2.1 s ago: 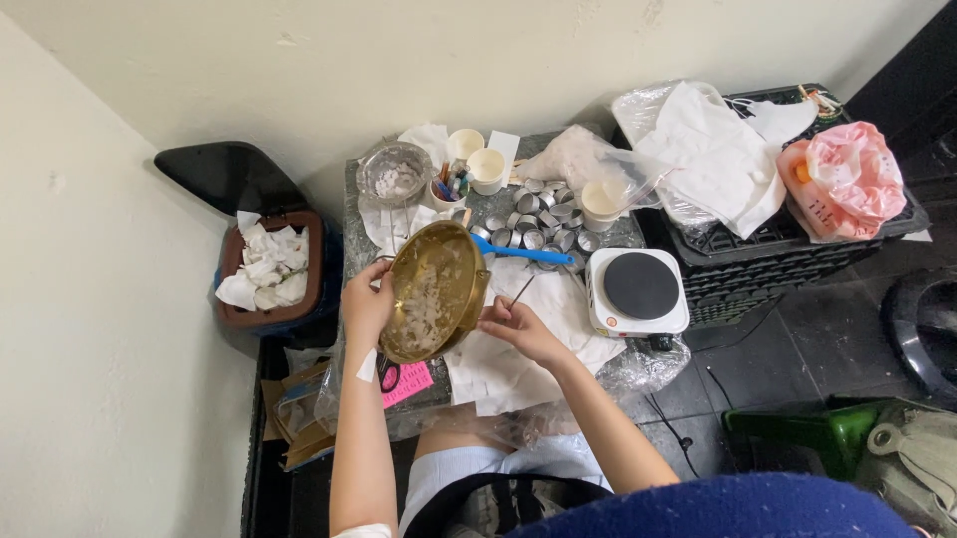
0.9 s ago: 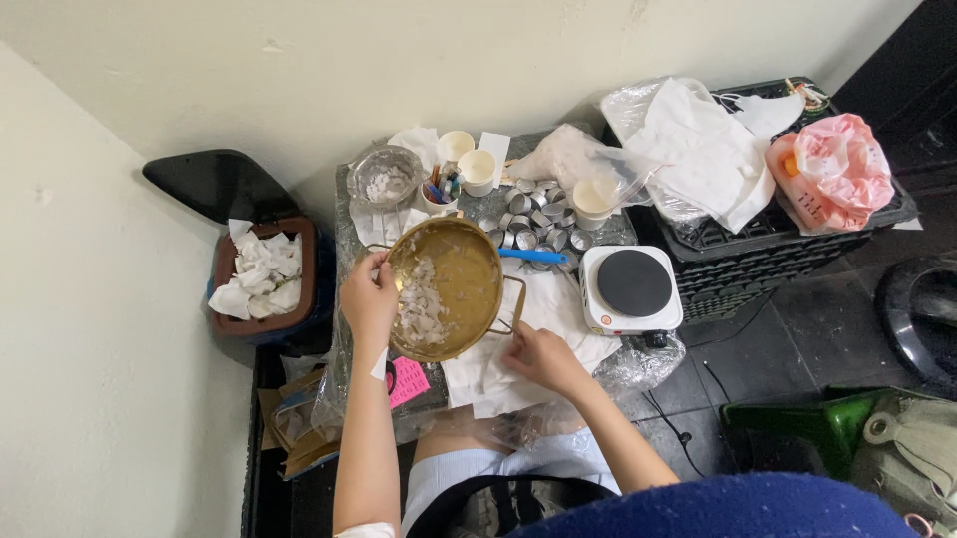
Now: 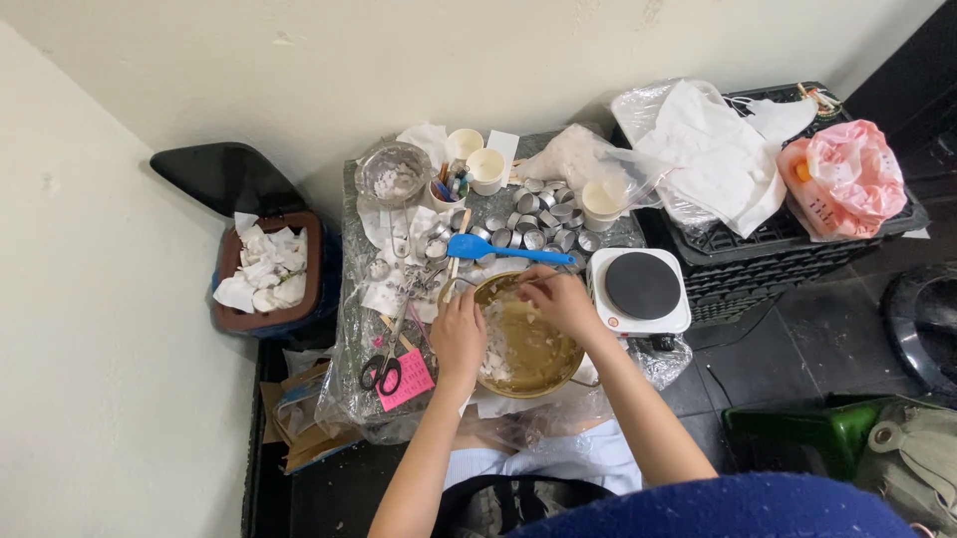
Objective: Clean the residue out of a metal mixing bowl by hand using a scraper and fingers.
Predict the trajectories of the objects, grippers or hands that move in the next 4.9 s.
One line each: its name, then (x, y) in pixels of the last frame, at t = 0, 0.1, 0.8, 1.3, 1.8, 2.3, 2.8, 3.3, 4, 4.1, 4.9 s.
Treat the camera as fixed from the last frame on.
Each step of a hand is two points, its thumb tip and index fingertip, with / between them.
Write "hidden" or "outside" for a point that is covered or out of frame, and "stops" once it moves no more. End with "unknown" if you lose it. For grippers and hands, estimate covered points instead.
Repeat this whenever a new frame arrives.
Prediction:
thin metal scraper: (535, 279) (531, 276) (512, 266) (514, 260) (518, 262) (512, 258) (517, 260) (514, 263) (516, 270) (515, 269) (506, 283)
left hand: (475, 305)/(470, 287) (471, 306)/(467, 288) (476, 311)/(463, 288) (476, 310)/(466, 288) (476, 310)/(465, 288) (479, 310)/(464, 287) (477, 309)/(465, 287) (476, 312)/(464, 288) (466, 312)/(465, 288) (463, 306)/(463, 287) (463, 328)/(459, 285)
right hand: (525, 287)/(523, 282) (517, 285)/(514, 278) (501, 276)/(499, 274) (504, 271)/(502, 269) (506, 271)/(500, 268) (505, 268)/(502, 265) (512, 270)/(506, 267) (508, 273)/(501, 270) (497, 282)/(505, 275) (496, 284)/(502, 279) (486, 294)/(495, 293)

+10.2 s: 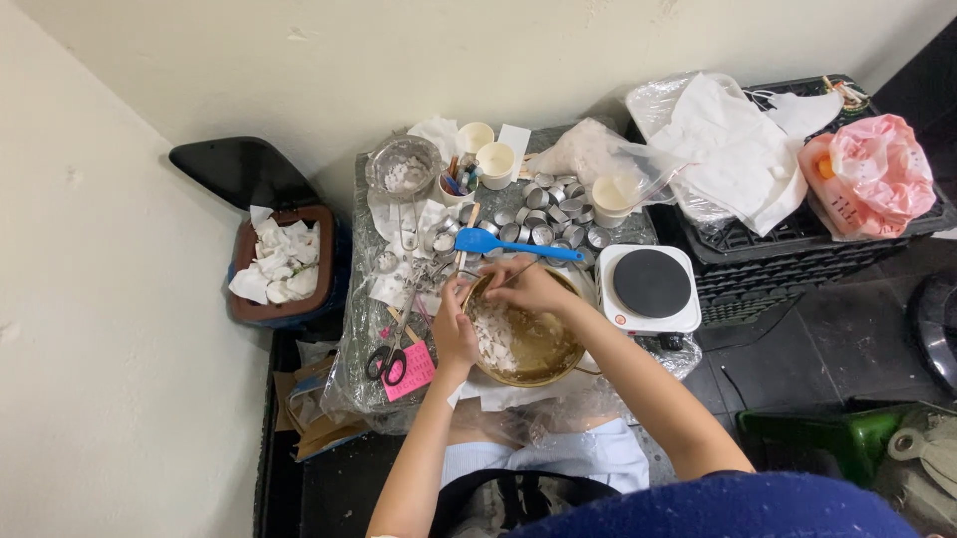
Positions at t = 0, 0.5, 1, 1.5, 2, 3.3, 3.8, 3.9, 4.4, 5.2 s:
thin metal scraper: (513, 276) (563, 295) (562, 295) (541, 288) (563, 260) (570, 283) (577, 284) (578, 286) (572, 287) (561, 283)
left hand: (461, 315)/(462, 280) (493, 329)/(457, 312) (505, 349)/(481, 320) (513, 312)/(513, 311) (509, 290)/(504, 261) stops
right hand: (488, 296)/(491, 282) (544, 298)/(554, 294) (537, 301)/(542, 296) (536, 295)/(540, 285) (543, 267)/(556, 263) (546, 276)/(554, 274) (549, 281)/(557, 278) (550, 278)/(557, 277) (550, 282)/(555, 279) (545, 279)/(545, 278)

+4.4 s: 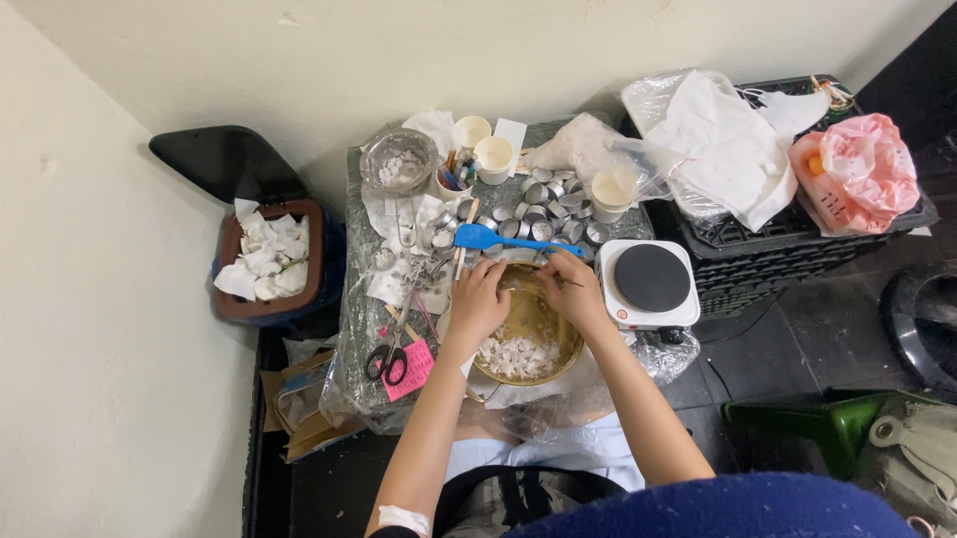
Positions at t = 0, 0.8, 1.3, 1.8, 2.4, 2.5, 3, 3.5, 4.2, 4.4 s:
thin metal scraper: (567, 281) (556, 277) (558, 271) (553, 267) (546, 252) (540, 252) (536, 249) (519, 249) (544, 263) (542, 263)
left hand: (501, 292)/(502, 261) (501, 291)/(500, 260) (500, 292)/(500, 263) (503, 291)/(502, 262) (500, 291)/(498, 262) (500, 292)/(495, 262) (501, 292)/(498, 259) (509, 294)/(494, 258) (486, 311)/(467, 272) (493, 300)/(485, 274)
right hand: (544, 276)/(550, 273) (539, 273)/(540, 272) (530, 268)/(539, 264) (528, 270)/(541, 267) (520, 263)/(532, 259) (513, 264)/(525, 260) (520, 259)/(532, 258) (503, 261)/(516, 256) (513, 264)/(525, 260) (515, 270)/(521, 269)

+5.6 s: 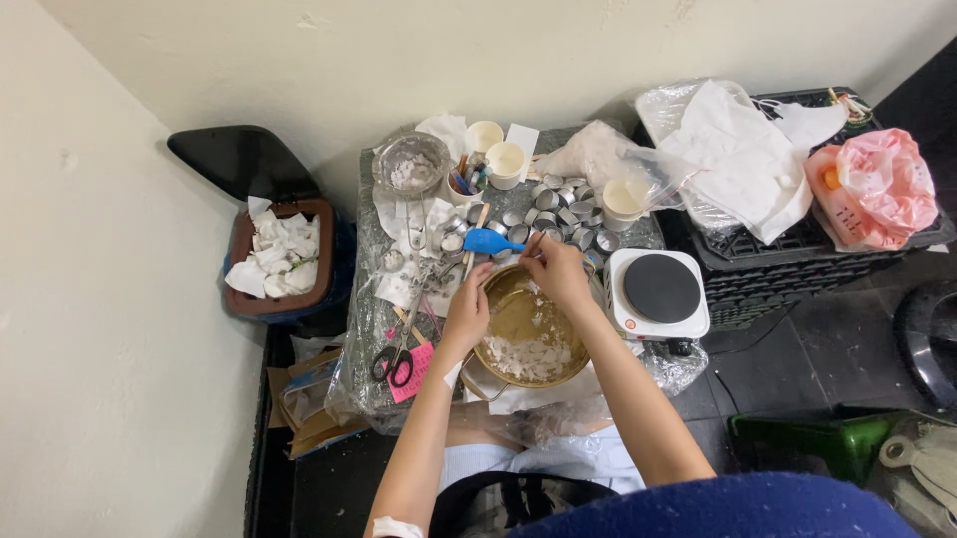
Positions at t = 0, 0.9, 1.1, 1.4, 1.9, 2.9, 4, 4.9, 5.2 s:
thin metal scraper: (534, 247) (510, 255) (505, 255) (504, 255) (521, 251) (534, 257) (538, 256) (528, 257) (520, 258)
left hand: (482, 288)/(488, 265) (477, 290)/(479, 273) (478, 290)/(480, 273) (477, 289)/(479, 274) (477, 288)/(479, 274) (478, 286)/(477, 273) (473, 288)/(474, 276) (476, 287)/(473, 275) (465, 289)/(479, 282)
right hand: (523, 258)/(528, 253) (503, 264)/(508, 258) (499, 267)/(504, 259) (498, 267)/(502, 259) (510, 261)/(514, 258) (513, 264)/(523, 262) (518, 263)/(527, 262) (506, 267)/(516, 265) (499, 269)/(509, 267)

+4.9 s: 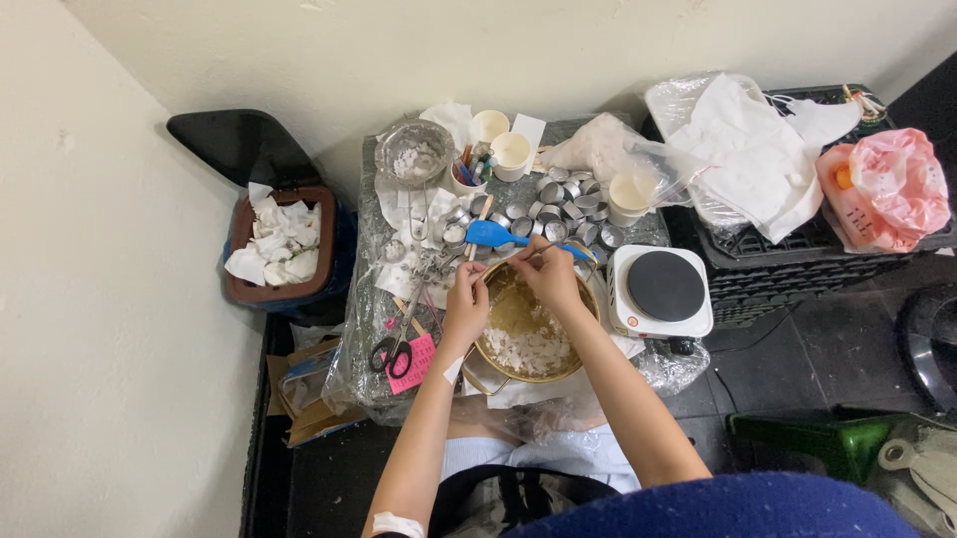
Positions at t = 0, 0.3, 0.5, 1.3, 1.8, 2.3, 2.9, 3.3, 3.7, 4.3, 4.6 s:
gold metal bowl with handles: (534, 320) (532, 319) (533, 319) (534, 319) (506, 304) (520, 318) stops
thin metal scraper: (535, 251) (527, 252) (514, 259) (513, 262) (565, 260) (575, 264) (549, 258) (543, 249) (531, 253) (538, 257) (525, 264)
left hand: (482, 280)/(479, 268) (471, 281)/(484, 275) (468, 279)/(479, 269) (469, 275)/(478, 270) (446, 291)/(438, 272) (466, 312)/(444, 291) (498, 299)/(472, 251) (490, 299)/(474, 255) (488, 298)/(475, 259) stops
right hand: (513, 260)/(523, 259) (506, 262)/(516, 261) (495, 271)/(506, 268) (494, 274)/(501, 273) (552, 259)/(544, 258) (554, 258)/(547, 262) (527, 263)/(531, 257) (527, 256)/(530, 254) (516, 261)/(519, 257) (517, 262)/(522, 261) (514, 269)/(512, 265)

